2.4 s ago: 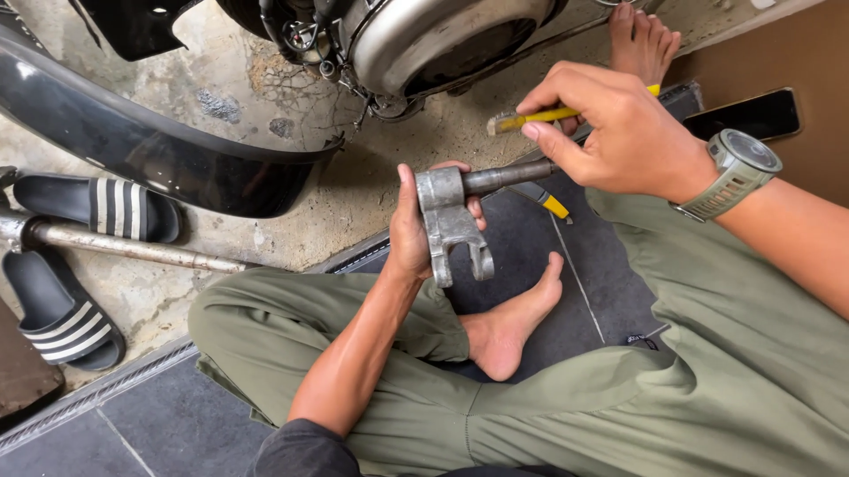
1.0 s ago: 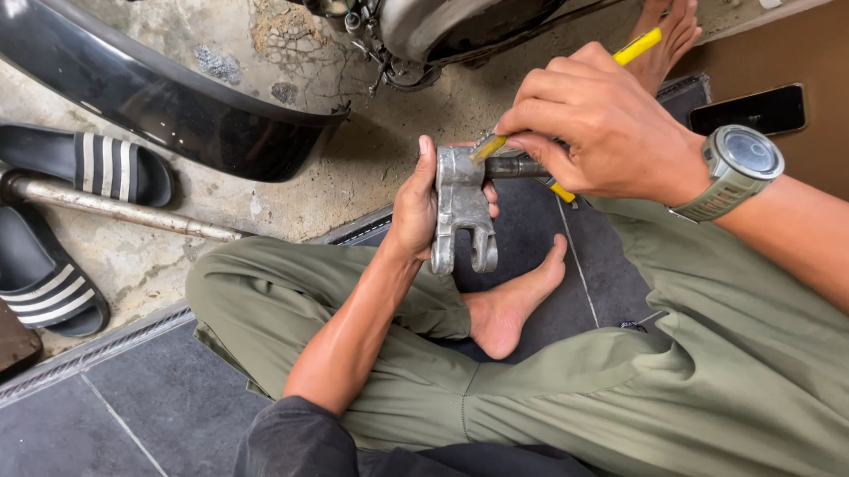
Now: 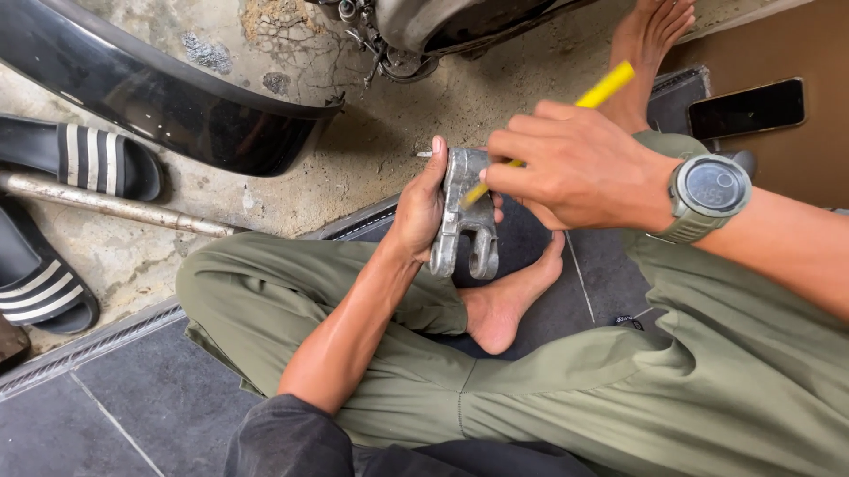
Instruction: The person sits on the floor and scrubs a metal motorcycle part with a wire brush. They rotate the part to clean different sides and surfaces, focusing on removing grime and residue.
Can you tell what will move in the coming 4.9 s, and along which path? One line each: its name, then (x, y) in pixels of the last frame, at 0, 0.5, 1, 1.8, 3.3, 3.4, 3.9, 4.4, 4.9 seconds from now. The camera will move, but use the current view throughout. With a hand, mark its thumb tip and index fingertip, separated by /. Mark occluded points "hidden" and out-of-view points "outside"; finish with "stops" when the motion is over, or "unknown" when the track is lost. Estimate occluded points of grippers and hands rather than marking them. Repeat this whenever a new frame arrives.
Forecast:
forked metal part with shaft: (466, 205) (462, 199) (464, 195) (463, 194) (460, 190) stops
yellow-handled wire brush: (548, 135) (535, 174) (535, 169) (534, 169) (532, 169) (526, 159) (520, 167) (514, 158) (522, 159)
left hand: (438, 139)/(498, 161) (424, 137)/(478, 144) (424, 137)/(475, 150) (429, 125)/(474, 152) (429, 118)/(473, 139) (422, 121)/(468, 135) (416, 125)/(463, 132) (419, 117)/(467, 136) (410, 128)/(467, 135)
right hand: (512, 176)/(516, 174) (484, 189)/(503, 186) (484, 184)/(509, 185) (485, 184)/(509, 187) (481, 183)/(499, 184) (479, 178)/(500, 181) (474, 172)/(490, 180) (464, 172)/(480, 174) (465, 170)/(480, 175)

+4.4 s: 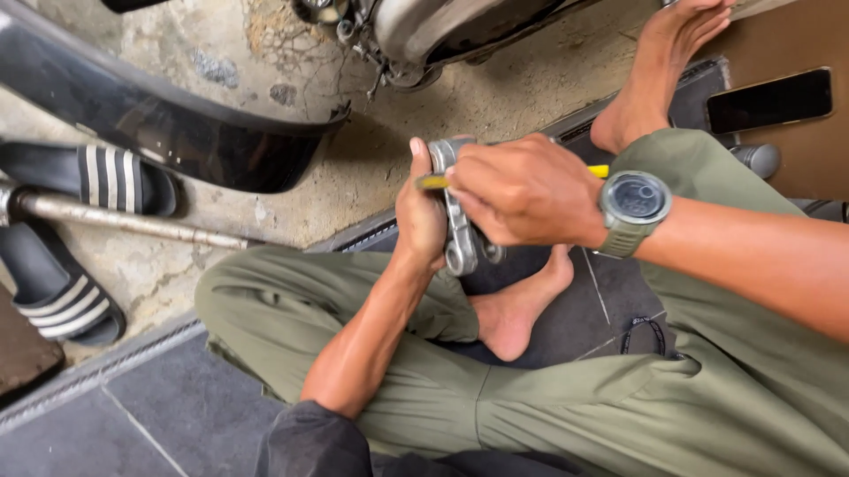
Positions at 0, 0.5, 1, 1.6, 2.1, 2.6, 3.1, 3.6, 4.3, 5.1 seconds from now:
forked metal part with shaft: (454, 205) (456, 202) (476, 205) (471, 210) (478, 218) (481, 220) (477, 220) (476, 215) (464, 207) (464, 194)
yellow-handled wire brush: (512, 176) (520, 178) (561, 123) (562, 163) (557, 139) (561, 121) (551, 134) (574, 113) (554, 137) (538, 137)
left hand: (416, 136)/(467, 150) (408, 146)/(467, 148) (439, 149)/(504, 161) (437, 152)/(499, 165) (456, 159)/(502, 194) (459, 158)/(508, 211) (458, 156)/(503, 209) (449, 153)/(509, 184) (418, 157)/(482, 160) (419, 158)/(463, 168)
right hand: (462, 192)/(479, 192) (462, 191)/(478, 195) (527, 126)/(536, 115) (508, 185)/(510, 186) (518, 173)/(518, 184) (528, 167)/(522, 178) (526, 181)/(514, 196) (515, 145)/(528, 145) (523, 157)/(523, 149) (494, 180)/(508, 163)

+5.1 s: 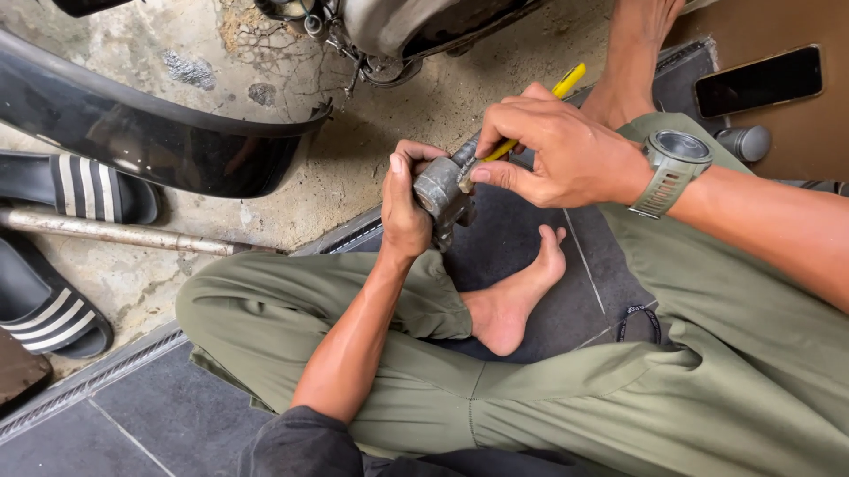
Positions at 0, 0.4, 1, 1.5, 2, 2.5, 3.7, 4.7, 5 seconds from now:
forked metal part with shaft: (446, 191) (443, 182) (443, 200) (446, 221) (450, 218) (453, 218) (447, 240) (433, 194) (423, 191)
yellow-handled wire brush: (520, 129) (521, 117) (503, 131) (506, 128) (511, 113) (513, 107) (492, 141) (562, 114) (542, 142)
left hand: (396, 155)/(444, 163) (408, 156)/(446, 156) (414, 154)/(458, 162) (424, 157)/(474, 185) (428, 152)/(478, 203) (431, 153)/(473, 219) (451, 169)/(470, 237) (391, 145)/(438, 155) (377, 148)/(426, 150)
right hand: (476, 175)/(490, 156) (443, 193)/(482, 177) (446, 204)/(478, 187) (450, 207)/(477, 194) (454, 194)/(491, 194) (453, 184)/(483, 202) (461, 177)/(481, 205) (531, 108)/(542, 96) (511, 134)/(528, 127)

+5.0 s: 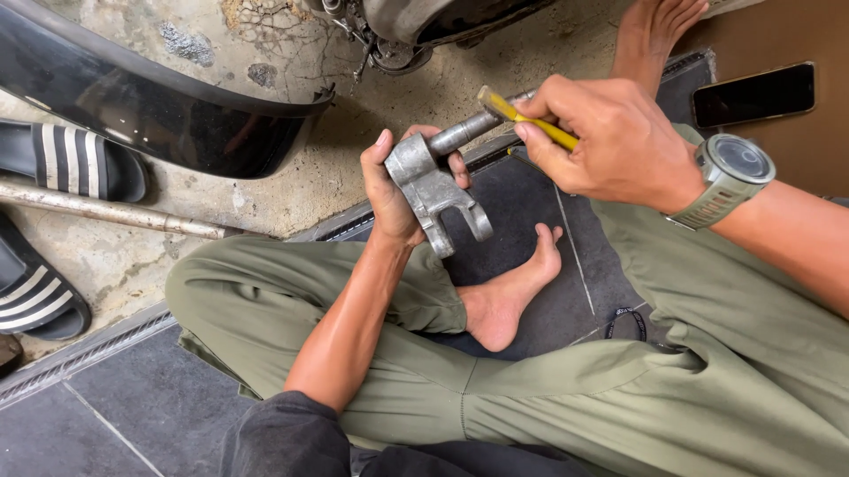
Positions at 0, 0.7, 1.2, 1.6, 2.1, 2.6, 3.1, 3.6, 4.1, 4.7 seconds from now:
forked metal part with shaft: (432, 179) (441, 178) (437, 178) (437, 173) (447, 175) (459, 171) (476, 167) (468, 164) (463, 161) (461, 159)
yellow-handled wire brush: (557, 134) (542, 163) (532, 171) (555, 146) (579, 126) (644, 66) (608, 96) (554, 142) (548, 149) (566, 103)
left hand: (389, 132)/(438, 137) (402, 156)/(441, 133) (401, 163)/(439, 138) (408, 168)/(443, 133) (418, 173)/(449, 142) (430, 158)/(465, 121) (481, 178)/(495, 139) (476, 171)/(484, 139) (472, 173)/(481, 148) (472, 167)/(482, 146)
right hand: (526, 125)/(544, 119) (486, 159)/(510, 172) (481, 158)/(504, 179) (505, 133)/(525, 161) (532, 105)/(560, 131) (609, 48)/(626, 43) (569, 99)/(574, 85) (505, 153)/(525, 156) (504, 155)/(524, 167) (504, 119)/(534, 132)

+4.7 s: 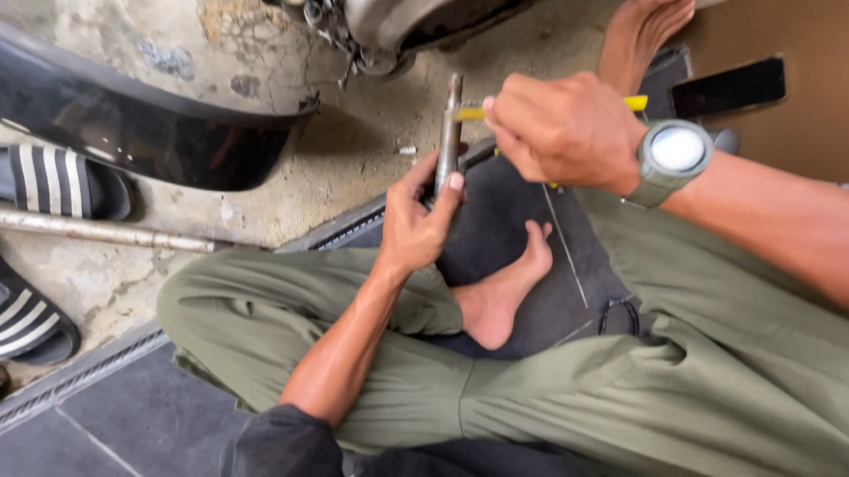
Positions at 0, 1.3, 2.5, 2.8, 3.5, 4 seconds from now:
forked metal part with shaft: (447, 168) (452, 173) (458, 176) (463, 179) (465, 182) (467, 196)
yellow-handled wire brush: (547, 110) (530, 139) (589, 93) (577, 93) (559, 114) (576, 102)
left hand: (459, 176)/(467, 154) (458, 178)/(469, 162) (474, 187)/(475, 172) (478, 192)/(472, 177) (480, 194)/(481, 175) (440, 178)/(468, 165)
right hand: (487, 128)/(517, 140) (482, 161)/(502, 158) (544, 82)/(550, 60) (537, 107)/(541, 86) (512, 127)/(524, 114) (520, 115)/(539, 92)

